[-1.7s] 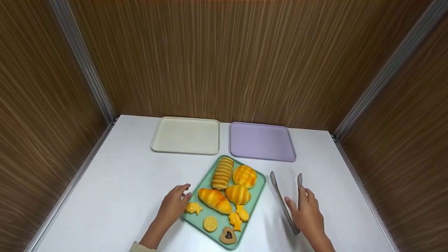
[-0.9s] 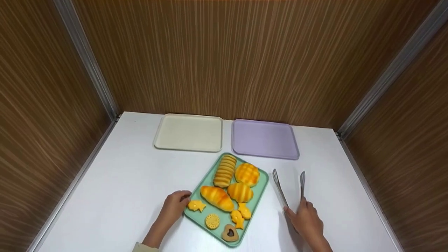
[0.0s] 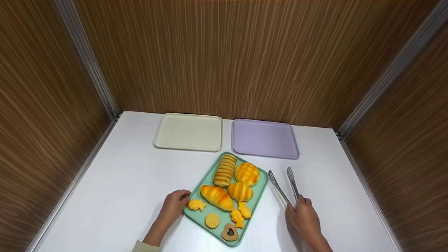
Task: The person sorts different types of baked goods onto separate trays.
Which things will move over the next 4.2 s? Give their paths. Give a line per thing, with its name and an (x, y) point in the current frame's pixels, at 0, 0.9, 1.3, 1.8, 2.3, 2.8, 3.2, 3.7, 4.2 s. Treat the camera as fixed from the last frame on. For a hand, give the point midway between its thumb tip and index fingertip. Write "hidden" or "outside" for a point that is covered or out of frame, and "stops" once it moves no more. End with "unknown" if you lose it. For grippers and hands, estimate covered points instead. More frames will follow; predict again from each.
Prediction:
metal tongs: (288, 195) (276, 190) (271, 188) (268, 187) (270, 187) (269, 188) (269, 188) (270, 186) (276, 180)
round crosshatched bun: (247, 174) (247, 174) (247, 174) (247, 174) (247, 174) (247, 174) (247, 173) (249, 170) (255, 164)
right hand: (299, 198) (284, 194) (280, 193) (278, 189) (281, 190) (279, 189) (279, 190) (282, 189) (288, 185)

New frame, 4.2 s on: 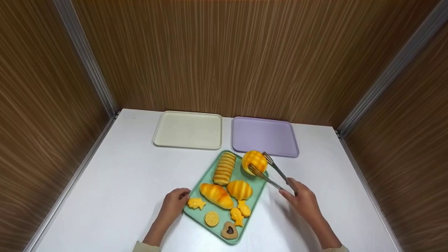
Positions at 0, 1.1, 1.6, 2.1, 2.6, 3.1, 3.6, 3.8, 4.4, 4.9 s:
metal tongs: (276, 178) (298, 160) (299, 159) (300, 158) (295, 163) (285, 172) (277, 181) (274, 186) (270, 198) (269, 198)
round crosshatched bun: (255, 162) (283, 145) stops
right hand: (287, 184) (305, 167) (305, 164) (307, 163) (304, 169) (296, 177) (290, 185) (288, 189) (284, 200) (282, 200)

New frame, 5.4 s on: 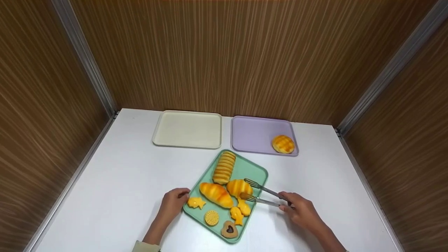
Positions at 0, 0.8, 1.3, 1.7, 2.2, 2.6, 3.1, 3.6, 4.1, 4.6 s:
metal tongs: (269, 196) (273, 191) (279, 177) (281, 165) (281, 158) (280, 155) (278, 150) (279, 149) (274, 160) (267, 173)
small oval striped roll: (239, 188) (244, 179) (255, 162) (260, 150) (263, 143) (263, 142) (265, 138) stops
right hand: (282, 199) (287, 194) (293, 182) (293, 172) (291, 166) (290, 161) (290, 157) (287, 155) (284, 168) (279, 179)

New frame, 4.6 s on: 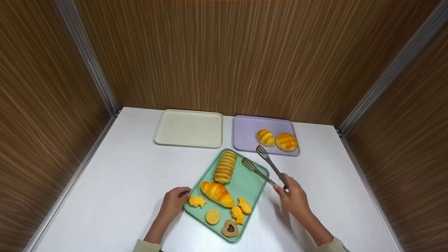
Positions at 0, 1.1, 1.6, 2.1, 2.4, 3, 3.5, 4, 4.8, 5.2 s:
metal tongs: (268, 172) (243, 206) (243, 204) (243, 204) (243, 204) (246, 197) (254, 184) (262, 175) (272, 161) (271, 157)
long tapered croissant: (218, 194) (218, 194) (218, 194) (217, 194) (217, 193) (220, 184) (229, 170) (240, 160) (254, 146) (256, 141)
right hand: (281, 178) (259, 209) (256, 209) (256, 209) (257, 209) (260, 202) (267, 192) (275, 183) (282, 169) (283, 163)

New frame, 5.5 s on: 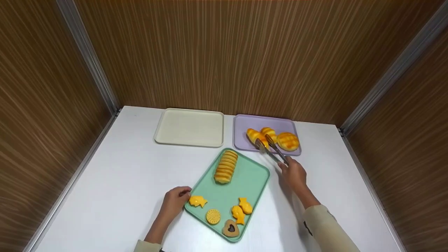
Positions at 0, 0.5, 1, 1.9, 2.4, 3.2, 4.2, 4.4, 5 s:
metal tongs: (274, 152) (274, 148) (272, 145) (268, 154) (250, 173) (242, 186) (258, 187) (256, 187) (245, 187)
right hand: (285, 159) (284, 153) (281, 152) (278, 160) (262, 180) (252, 193) (269, 196) (266, 196) (256, 193)

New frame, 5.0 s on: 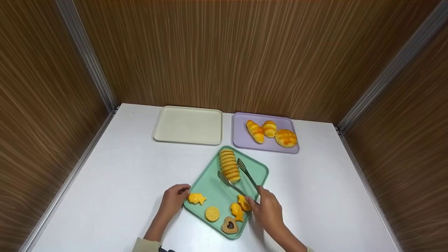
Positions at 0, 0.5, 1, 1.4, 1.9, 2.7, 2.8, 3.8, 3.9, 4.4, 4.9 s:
metal tongs: (244, 184) (246, 184) (248, 184) (253, 180) (259, 168) (259, 154) (259, 155) (262, 149) stops
ridged bread log: (230, 166) (230, 166) (232, 166) (236, 162) (244, 150) (247, 139) (247, 139) (249, 137) stops
right hand: (254, 191) (256, 190) (260, 191) (263, 187) (269, 175) (269, 162) (269, 161) (274, 157) stops

